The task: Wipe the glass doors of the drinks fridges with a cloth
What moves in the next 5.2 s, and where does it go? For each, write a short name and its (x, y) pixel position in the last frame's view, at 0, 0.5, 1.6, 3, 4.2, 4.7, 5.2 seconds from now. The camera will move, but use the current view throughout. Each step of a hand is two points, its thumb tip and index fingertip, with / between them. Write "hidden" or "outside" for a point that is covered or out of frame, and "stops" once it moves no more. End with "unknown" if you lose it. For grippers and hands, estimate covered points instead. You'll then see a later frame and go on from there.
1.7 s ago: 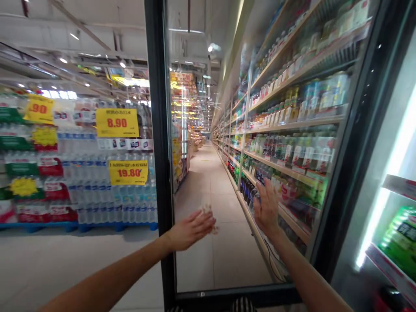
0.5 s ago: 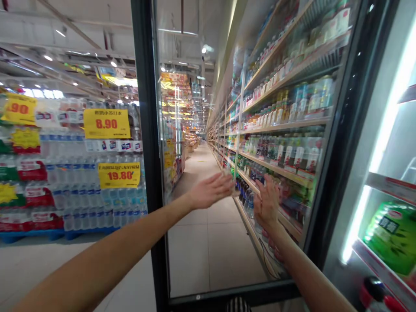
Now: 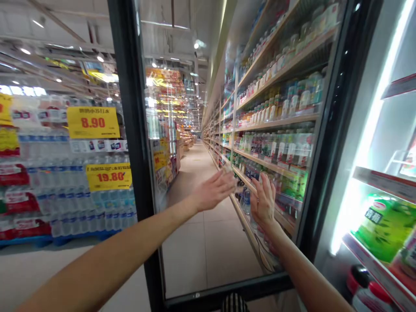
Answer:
small whitish cloth: (229, 175) (240, 195) (256, 180) (262, 203) (279, 208) (268, 210) (231, 223)
left hand: (225, 197)/(236, 192) (234, 203)/(244, 201) (215, 206)/(216, 187) (212, 221)/(214, 206) (211, 226)/(214, 211) stops
right hand: (252, 194)/(252, 180) (258, 195)/(260, 180) (253, 189)/(251, 181) (253, 216)/(255, 203) (261, 219)/(266, 206) (263, 223)/(265, 211) (235, 233)/(230, 220)

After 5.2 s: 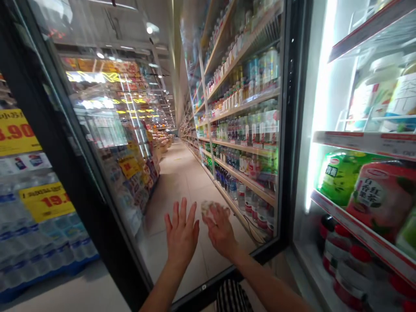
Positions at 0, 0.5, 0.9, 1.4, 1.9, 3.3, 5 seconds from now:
small whitish cloth: (214, 211) (202, 215) (173, 226) (159, 209) (130, 209) (204, 178) (257, 148)
left hand: (194, 221)/(196, 204) (168, 247)/(162, 229) (148, 267)/(134, 249) (134, 275)/(115, 259) (134, 253)/(112, 239) (190, 200)/(180, 181) unknown
right hand: (220, 219)/(213, 208) (203, 229)/(197, 215) (176, 241)/(167, 227) (156, 238)/(143, 229) (137, 226)/(125, 218) (216, 183)/(208, 172) (252, 160)/(252, 148)

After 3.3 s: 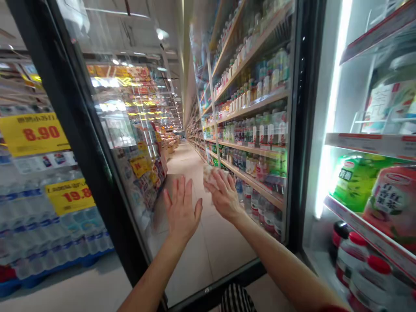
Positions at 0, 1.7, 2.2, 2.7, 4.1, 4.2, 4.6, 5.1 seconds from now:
small whitish cloth: (213, 178) (266, 149) (280, 142) (246, 128) (153, 121) (161, 107) (166, 70) (172, 113)
right hand: (224, 183)/(217, 173) (261, 162)/(261, 149) (270, 151)/(272, 137) (239, 147)/(238, 133) (156, 142)/(141, 127) (160, 130)/(148, 113) (163, 101)/(151, 82) (193, 123)/(177, 113)

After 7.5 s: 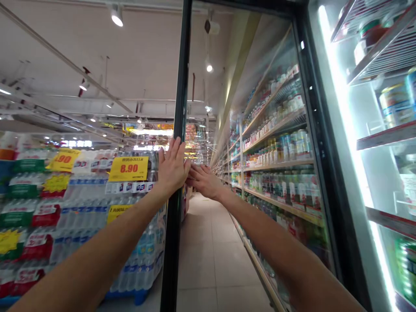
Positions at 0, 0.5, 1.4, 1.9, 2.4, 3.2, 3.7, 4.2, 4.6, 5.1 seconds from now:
small whitish cloth: (192, 174) (254, 146) (269, 178) (280, 194) (296, 211) (253, 220) (269, 231) (293, 237) (324, 248) (302, 264)
left hand: (190, 159)/(186, 142) (212, 166)/(210, 150) (231, 185)/(226, 169) (238, 210)/(238, 192) unknown
right hand: (196, 177)/(187, 173) (252, 158)/(246, 149) (271, 189)/(265, 178) (279, 209)/(273, 197) (286, 224)/(286, 211) (257, 236)/(250, 222) (265, 246)/(259, 231) (282, 253)/(285, 237) (313, 255)/(315, 242) (292, 280)/(294, 262)

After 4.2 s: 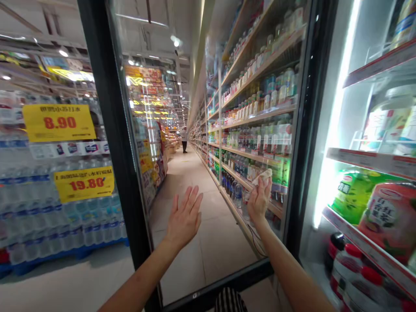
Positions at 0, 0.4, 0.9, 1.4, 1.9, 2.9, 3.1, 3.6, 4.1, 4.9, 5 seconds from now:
small whitish cloth: (263, 179) (285, 185) (265, 199) (225, 220) (204, 225) (161, 197) (154, 220) (153, 174) (146, 167) (213, 169) (242, 154)
left hand: (200, 212)/(203, 195) (219, 214)/(223, 198) (223, 229)/(227, 213) (207, 244)/(208, 225) (178, 254)/(179, 233) (150, 246)/(138, 227) (150, 239)/(139, 220) (151, 219)/(136, 200) (149, 196)/(132, 174) (183, 188)/(176, 170) (184, 188)/(178, 170)
right hand: (251, 194)/(256, 180) (275, 192)/(279, 182) (255, 211)/(260, 198) (224, 235)/(221, 220) (205, 240)/(197, 227) (165, 222)/(154, 214) (158, 231)/(148, 225) (158, 197)/(148, 189) (158, 179)/(147, 169) (216, 179)/(207, 170) (230, 174)/(229, 160)

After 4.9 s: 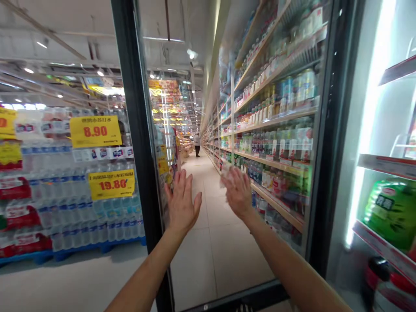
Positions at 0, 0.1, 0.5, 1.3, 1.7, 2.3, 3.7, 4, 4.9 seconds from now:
small whitish cloth: (228, 173) (259, 159) (280, 159) (308, 163) (306, 158) (273, 150) (235, 126) (187, 134) (232, 99)
left hand: (198, 192)/(192, 173) (199, 192)/(194, 174) (205, 190)/(200, 171) (220, 183)/(220, 165) (219, 183)/(220, 165) (219, 183)/(219, 167) (179, 170)/(172, 146) (177, 161)/(167, 136) (180, 136)/(172, 112)
right hand: (231, 184)/(222, 175) (245, 179)/(244, 165) (265, 175)/(271, 160) (295, 172)/(301, 159) (289, 166)/(294, 154) (267, 163)/(268, 149) (224, 145)/(224, 126) (192, 150)/(182, 137) (222, 124)/(217, 109)

